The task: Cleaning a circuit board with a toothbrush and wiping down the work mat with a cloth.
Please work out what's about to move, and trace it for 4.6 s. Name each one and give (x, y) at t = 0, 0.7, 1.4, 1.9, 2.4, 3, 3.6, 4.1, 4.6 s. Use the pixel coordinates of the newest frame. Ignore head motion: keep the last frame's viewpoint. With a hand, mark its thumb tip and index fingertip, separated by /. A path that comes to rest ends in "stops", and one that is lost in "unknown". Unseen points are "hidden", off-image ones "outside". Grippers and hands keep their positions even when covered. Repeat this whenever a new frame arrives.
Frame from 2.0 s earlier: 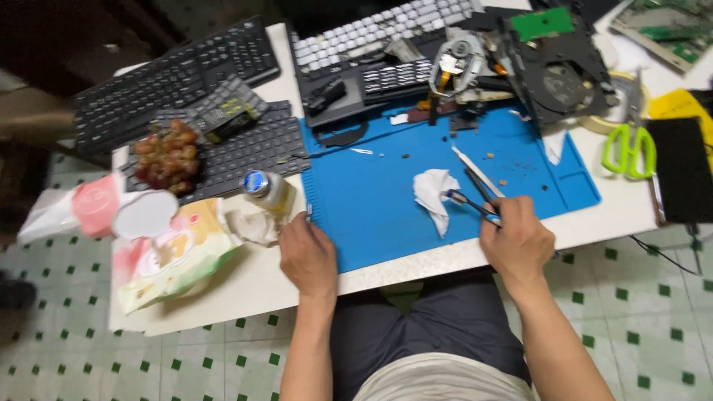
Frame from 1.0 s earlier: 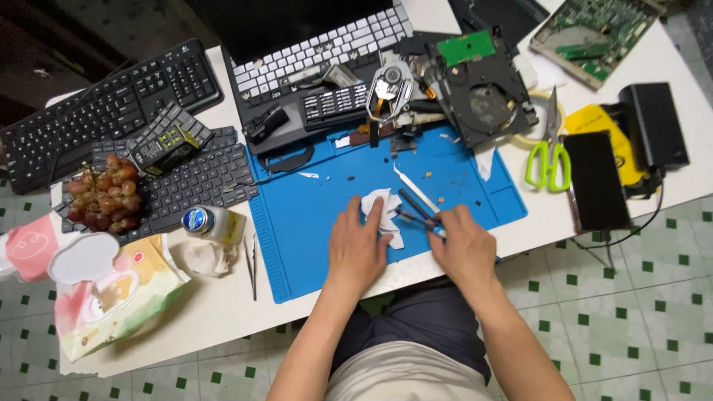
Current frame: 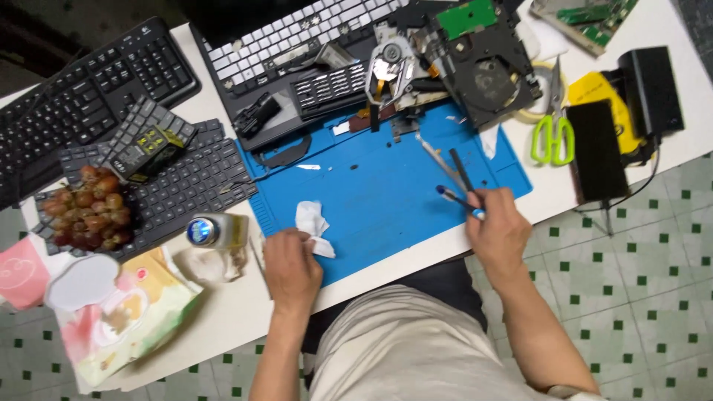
blue and white toothbrush: (468, 207) (443, 215) (457, 212) (469, 209) (476, 200) (466, 195) (471, 184) (472, 190) (472, 190)
crumpled white wipe: (312, 226) (358, 214) (227, 266) (236, 263) (223, 281) stops
pastel wet wipes pack: (125, 313) (125, 313) (125, 313) (125, 313) (148, 293) (136, 300) (146, 313) (153, 308) (146, 304)
left hand: (310, 239)/(307, 241) (350, 223)/(351, 230) (228, 270)/(225, 274) (220, 269)/(208, 260) (122, 324)/(126, 308) (109, 324)/(82, 318) (108, 334)/(114, 343) (137, 322)/(124, 328) (111, 324)/(111, 334)
right hand: (471, 198)/(475, 200) (445, 201)/(451, 203) (456, 201)/(463, 203) (465, 202)/(472, 199) (465, 192)/(469, 189) (456, 196)/(465, 185) (469, 189)/(472, 170) (407, 184)/(407, 169) (347, 164)/(353, 164)

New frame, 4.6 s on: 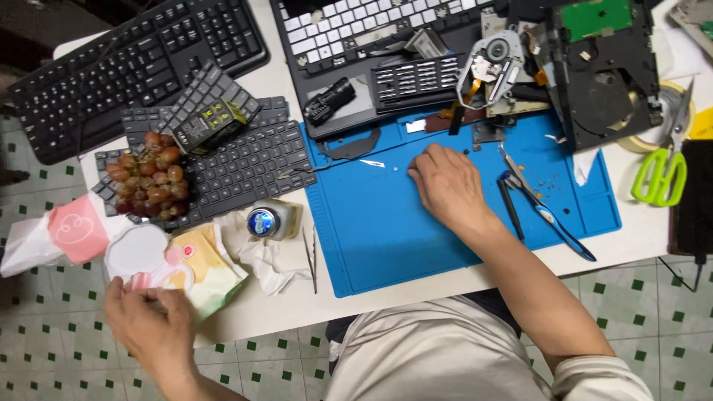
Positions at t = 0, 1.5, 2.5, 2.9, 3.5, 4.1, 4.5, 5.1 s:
pastel wet wipes pack: (189, 275) (178, 269) stops
left hand: (158, 293)/(156, 302) (155, 283)/(134, 288) stops
right hand: (410, 167)/(416, 168) (391, 142)/(384, 133) (389, 146)/(386, 141) (373, 171)/(379, 167) (377, 145)/(376, 144) (369, 147)/(377, 149) (357, 169)/(359, 163) (364, 161)/(367, 164)

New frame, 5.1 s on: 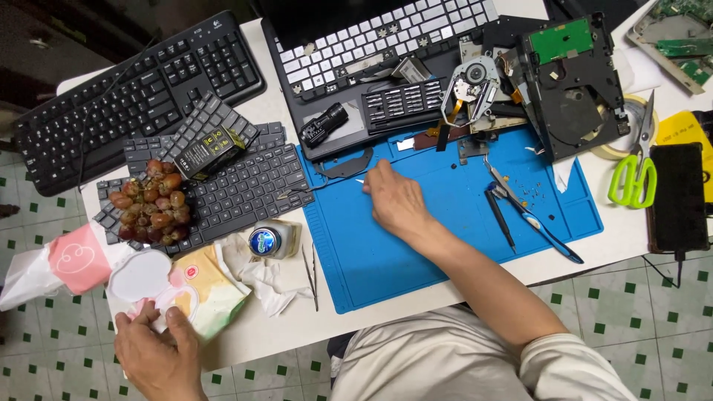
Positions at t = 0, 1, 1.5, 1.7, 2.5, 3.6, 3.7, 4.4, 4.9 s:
clean white wet wipe: hidden (161, 335) (126, 349) (131, 340) (139, 313) (122, 345) (113, 332) (124, 323) (122, 323)
pastel wet wipes pack: (192, 295) (185, 295) (180, 310) (179, 309) (201, 314) (176, 336) (186, 322) (174, 341) (180, 340)
left hand: (172, 311)/(150, 315) (166, 320)/(159, 323) (90, 365)/(102, 359) (98, 359)/(108, 356) (159, 335)/(121, 323) (68, 371)/(118, 333) (95, 366)/(120, 338) (143, 333)/(124, 328) (165, 334)/(131, 324)
right hand: (370, 184)/(372, 186) (194, 332)/(176, 327) (211, 322)/(191, 321) (205, 321)/(190, 315) (140, 294)/(170, 297) (134, 335)/(128, 322) (147, 309)/(148, 311) (155, 322)/(131, 316) (134, 334)/(147, 326)

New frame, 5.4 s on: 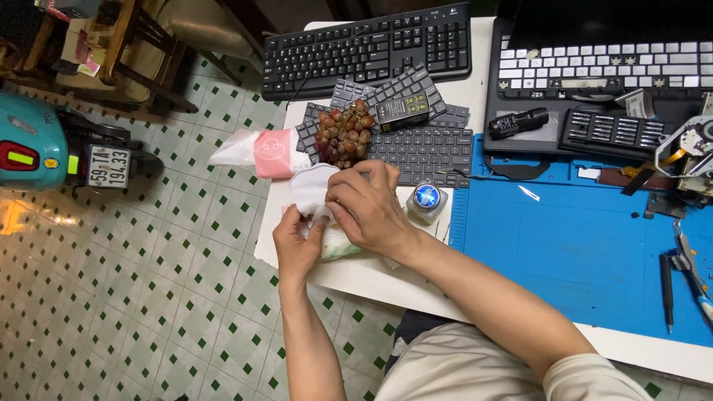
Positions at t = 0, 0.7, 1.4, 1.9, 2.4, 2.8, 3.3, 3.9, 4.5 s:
clean white wet wipe: (310, 202) (339, 220) (365, 220) (377, 224) (493, 326) (497, 265) (565, 271) (546, 202) (602, 253)
pastel wet wipes pack: (334, 236) (338, 230) (340, 224) (332, 223) (323, 224) stops
left hand: (325, 219)/(317, 211) (304, 236)/(321, 212) (336, 247)/(327, 229) (338, 262)/(313, 221) (473, 310)/(448, 325) (498, 268)/(493, 265) (570, 304)/(569, 290) (543, 222)/(550, 214) (598, 273)/(606, 258)
right hand: (327, 202)/(331, 202) (348, 195)/(344, 197) (381, 207)/(383, 208) (402, 220)/(401, 210) (516, 318)/(510, 322) (635, 340)/(628, 334) (611, 326)/(607, 321) (611, 316)/(606, 314) (621, 313)/(614, 309)

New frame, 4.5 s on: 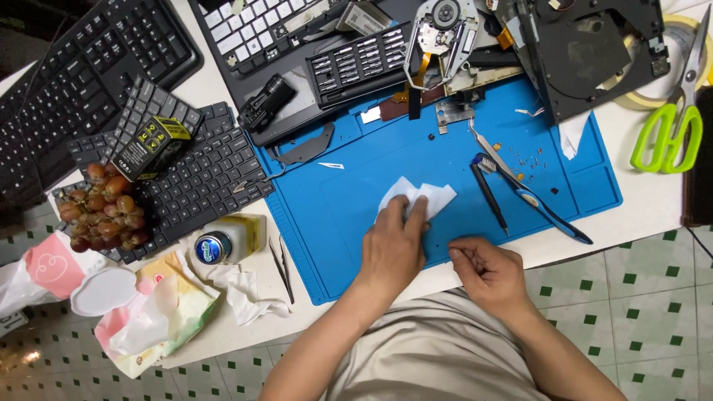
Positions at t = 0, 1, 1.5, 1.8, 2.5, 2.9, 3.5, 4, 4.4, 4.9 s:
clean white wet wipe: (417, 198) (423, 155) (463, 191) (452, 230) (375, 250) (424, 240) (331, 240) (413, 244) (328, 263) (450, 225)
left hand: (422, 220)/(422, 202) (406, 166)/(415, 164) (436, 210)/(448, 207) (440, 239)/(448, 245) (365, 270)/(367, 261) (415, 265)/(422, 260) (324, 245)/(328, 243) (414, 270)/(419, 265) (332, 279)/(328, 279) (458, 254)/(452, 250)
right hand: (456, 248)/(449, 248) (459, 249)/(450, 249) (470, 245)/(463, 240) (486, 240)/(475, 238) (485, 241)/(477, 239) (479, 241)/(471, 239) (493, 241)/(484, 238) stops

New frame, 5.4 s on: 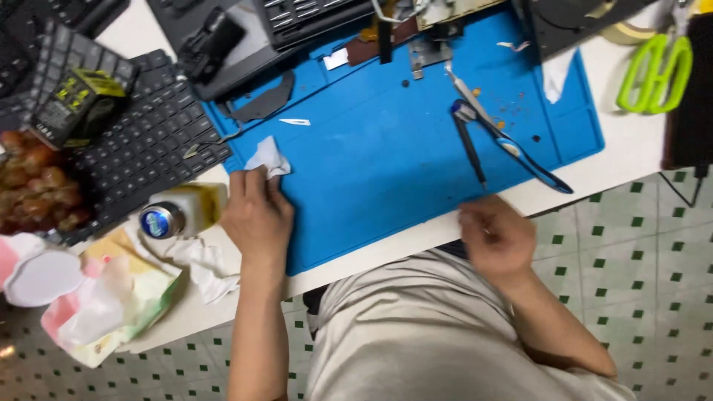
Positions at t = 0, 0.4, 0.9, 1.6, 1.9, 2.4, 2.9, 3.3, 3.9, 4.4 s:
clean white wet wipe: (269, 158) (290, 186) (292, 194) (332, 239) (330, 238) (274, 163) (297, 192) (262, 140) (287, 157) (338, 235)
left hand: (273, 180)/(266, 172) (296, 207)/(289, 201) (296, 213)/(291, 207) (330, 260)/(330, 252) (323, 268)/(325, 243) (263, 171)/(256, 156) (317, 207)/(296, 196) (268, 170)/(267, 147) (290, 188)/(290, 159) (325, 261)/(340, 235)
right hand: (468, 210)/(464, 210) (431, 230)/(428, 225) (421, 234)/(429, 229) (311, 118)/(319, 118) (302, 80)/(301, 72) (358, 208)/(348, 205) (369, 203)/(355, 202) (378, 195)/(364, 193) (385, 196)/(376, 189) (388, 196)/(378, 189)

